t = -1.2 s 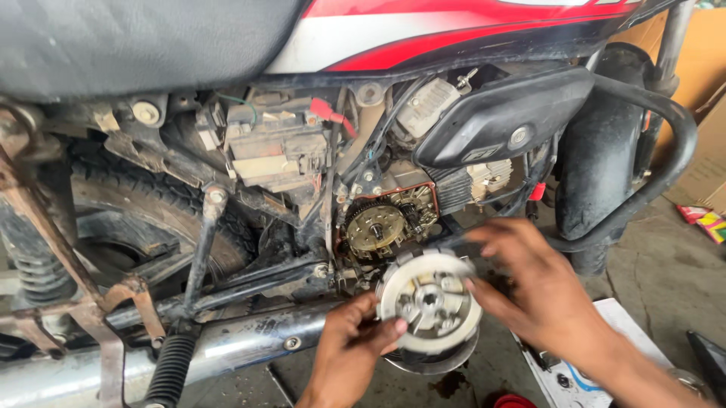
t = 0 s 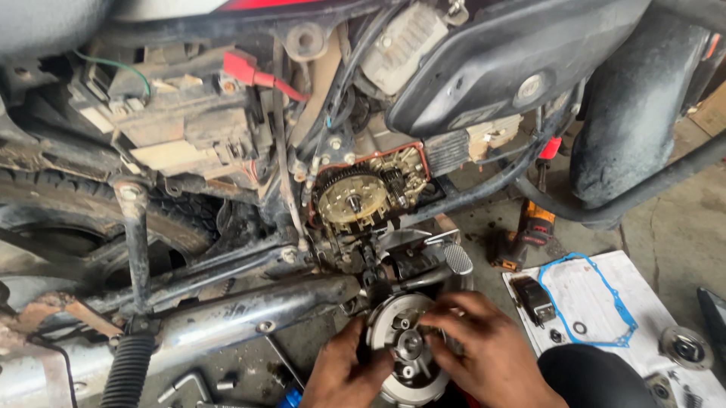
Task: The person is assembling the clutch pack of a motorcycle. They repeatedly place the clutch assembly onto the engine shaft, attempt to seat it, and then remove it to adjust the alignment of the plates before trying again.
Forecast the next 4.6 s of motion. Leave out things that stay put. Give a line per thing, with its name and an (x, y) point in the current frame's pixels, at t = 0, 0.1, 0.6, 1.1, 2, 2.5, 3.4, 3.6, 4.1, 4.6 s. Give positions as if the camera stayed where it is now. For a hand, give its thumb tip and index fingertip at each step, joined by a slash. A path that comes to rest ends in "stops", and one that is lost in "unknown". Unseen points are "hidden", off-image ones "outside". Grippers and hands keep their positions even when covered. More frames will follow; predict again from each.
round silver clutch pack assembly: (410, 346) (409, 360) (406, 351) (394, 373) (407, 336) (399, 293) (361, 214) (357, 211) stops
left hand: (389, 355)/(391, 315) (386, 356)/(392, 314) (389, 348)/(382, 298) (380, 338)/(382, 306) (383, 325)/(357, 288) (369, 317)/(373, 295) (350, 231)/(350, 235) (344, 230)/(345, 233) stops
right hand: (436, 344)/(428, 321) (422, 354)/(420, 325) (414, 346)/(417, 322) (428, 359)/(411, 345) (447, 329)/(416, 308) (439, 295)/(413, 274) (384, 219)/(375, 211) (380, 216)/(370, 208) stops

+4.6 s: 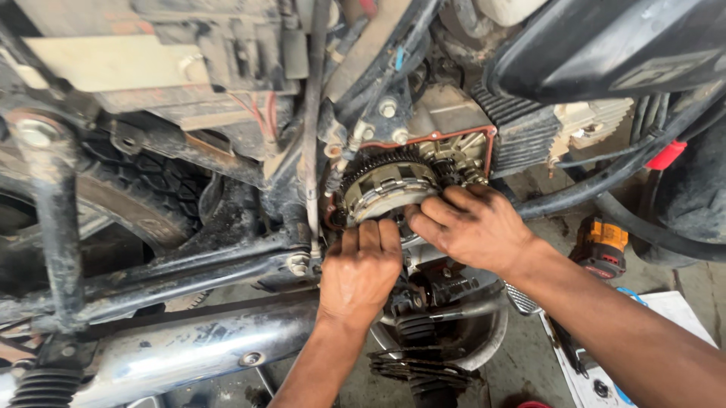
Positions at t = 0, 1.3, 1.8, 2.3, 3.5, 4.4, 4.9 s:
right hand: (434, 226)/(416, 213) (437, 223)/(421, 213) (437, 227)/(425, 218) stops

